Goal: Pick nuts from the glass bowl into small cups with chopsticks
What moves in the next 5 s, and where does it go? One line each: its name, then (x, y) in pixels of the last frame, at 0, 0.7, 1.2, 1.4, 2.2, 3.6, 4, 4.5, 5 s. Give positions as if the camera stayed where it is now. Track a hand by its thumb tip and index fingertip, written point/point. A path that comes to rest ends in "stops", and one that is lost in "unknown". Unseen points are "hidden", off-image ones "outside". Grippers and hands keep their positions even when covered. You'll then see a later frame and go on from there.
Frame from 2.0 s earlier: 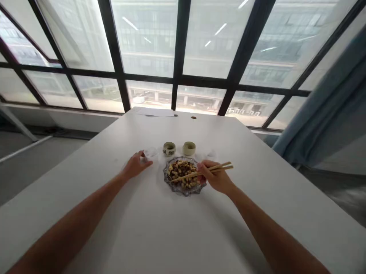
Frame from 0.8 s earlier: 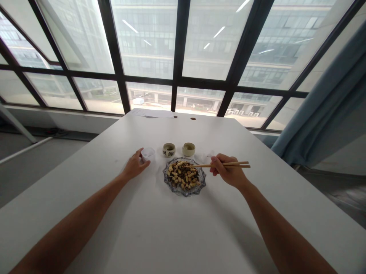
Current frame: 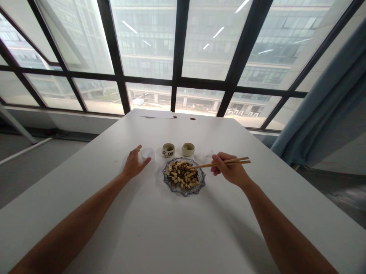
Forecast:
wooden chopsticks: (221, 164) (225, 158) (214, 155) (190, 153) (210, 164) (208, 170) (211, 175) (210, 170) (209, 171)
left hand: (149, 158)/(142, 145) (170, 156)/(170, 142) (170, 159)/(172, 147) (170, 159)/(171, 147) (154, 150)/(151, 142) (151, 156)/(146, 149) stops
right hand: (212, 156)/(214, 167) (223, 147)/(220, 157) (217, 145)/(210, 154) (186, 149)/(187, 155) (207, 155)/(206, 166) (200, 164)/(204, 174) (202, 165)/(208, 179) (203, 163)/(207, 175) (201, 166)/(204, 176)

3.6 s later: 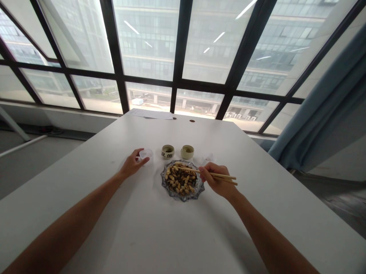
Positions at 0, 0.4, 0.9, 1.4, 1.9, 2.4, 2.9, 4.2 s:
wooden chopsticks: (207, 174) (211, 179) (209, 174) (208, 175) (216, 165) (218, 163) (219, 163) (232, 158)
left hand: (148, 158)/(144, 150) (149, 158)/(144, 150) (149, 157)/(144, 150) (149, 158)/(144, 150) (149, 158)/(144, 150) (150, 160)/(145, 149) (152, 163)/(148, 151) (170, 155)/(168, 142)
right hand: (200, 167)/(203, 177) (202, 168)/(207, 183) (203, 166)/(206, 179) (200, 169)/(203, 180) (215, 155)/(212, 164) (220, 152)/(215, 162) (221, 152)/(216, 161) (237, 147)/(230, 156)

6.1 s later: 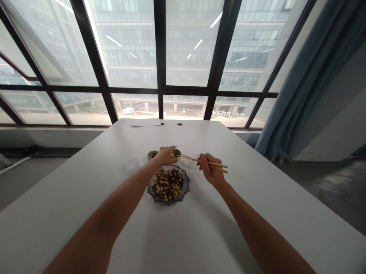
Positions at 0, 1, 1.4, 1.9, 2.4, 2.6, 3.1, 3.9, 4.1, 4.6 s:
wooden chopsticks: (201, 161) (197, 167) (192, 171) (200, 164) (202, 162) (202, 163) (201, 164) (191, 173) (160, 170) (192, 175)
left hand: (177, 160)/(177, 147) (141, 167)/(131, 157) (141, 168)/(131, 158) (141, 168)/(132, 159) (141, 169)/(133, 159) (141, 168)/(133, 159) (141, 168)/(133, 159) (143, 172)/(137, 160) stops
right hand: (201, 155)/(198, 163) (192, 158)/(192, 167) (187, 164)/(187, 171) (202, 153)/(199, 162) (204, 152)/(202, 161) (204, 152)/(201, 161) (200, 155)/(198, 164) (190, 164)/(186, 172) (152, 168)/(156, 175) (185, 161)/(190, 175)

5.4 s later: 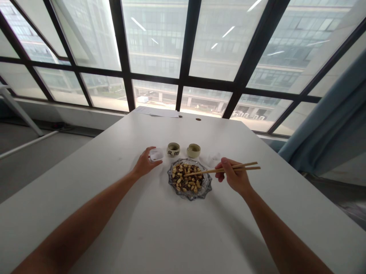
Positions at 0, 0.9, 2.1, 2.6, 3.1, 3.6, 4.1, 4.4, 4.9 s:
wooden chopsticks: (222, 170) (214, 174) (222, 164) (225, 164) (228, 164) (229, 161) (208, 155) (223, 174) (225, 172)
left hand: (161, 161)/(155, 148) (161, 161)/(155, 148) (161, 161)/(155, 148) (159, 158)/(150, 145) (177, 154)/(172, 139) (176, 157)/(179, 142) (176, 156)/(178, 140) (176, 154)/(174, 141) (158, 155)/(153, 145)
right hand: (222, 158)/(216, 169) (209, 167)/(207, 177) (230, 153)/(226, 163) (232, 153)/(224, 163) (235, 153)/(225, 162) (240, 151)/(228, 159) (211, 146)/(203, 154) (221, 158)/(217, 175) (232, 160)/(221, 170)

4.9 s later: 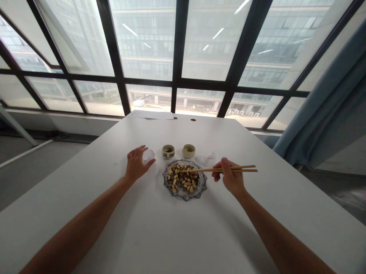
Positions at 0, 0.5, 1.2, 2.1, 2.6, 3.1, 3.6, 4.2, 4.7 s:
wooden chopsticks: (218, 170) (217, 179) (216, 180) (217, 170) (217, 170) (218, 170) (218, 180) (235, 162) (234, 162)
left hand: (154, 157)/(148, 147) (154, 160)/(145, 149) (153, 160)/(146, 149) (153, 161)/(147, 149) (153, 162)/(148, 151) (153, 163)/(148, 150) (152, 159)/(141, 147) (189, 153)/(185, 139) (190, 159)/(194, 146)
right hand: (223, 158)/(215, 168) (219, 168)/(211, 177) (210, 174)/(209, 184) (226, 160)/(218, 169) (227, 160)/(218, 168) (227, 160)/(218, 168) (215, 174)/(210, 180) (248, 155)/(235, 160) (244, 155)/(231, 161)

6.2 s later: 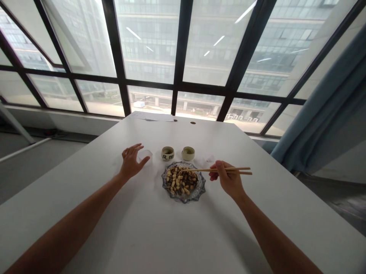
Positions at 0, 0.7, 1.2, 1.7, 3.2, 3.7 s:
wooden chopsticks: (216, 170) (223, 176) (227, 167) (216, 174) (214, 178) (212, 183)
left hand: (148, 156)/(143, 147) (149, 161)/(142, 151) (149, 162)/(140, 151) (149, 163)/(143, 153) (151, 164)/(146, 155) (151, 167)/(148, 154)
right hand: (218, 161)/(212, 170) (215, 168)/(215, 179) (232, 155)/(224, 165) (224, 163)/(218, 173) (222, 171)/(211, 176) (215, 178)/(207, 180)

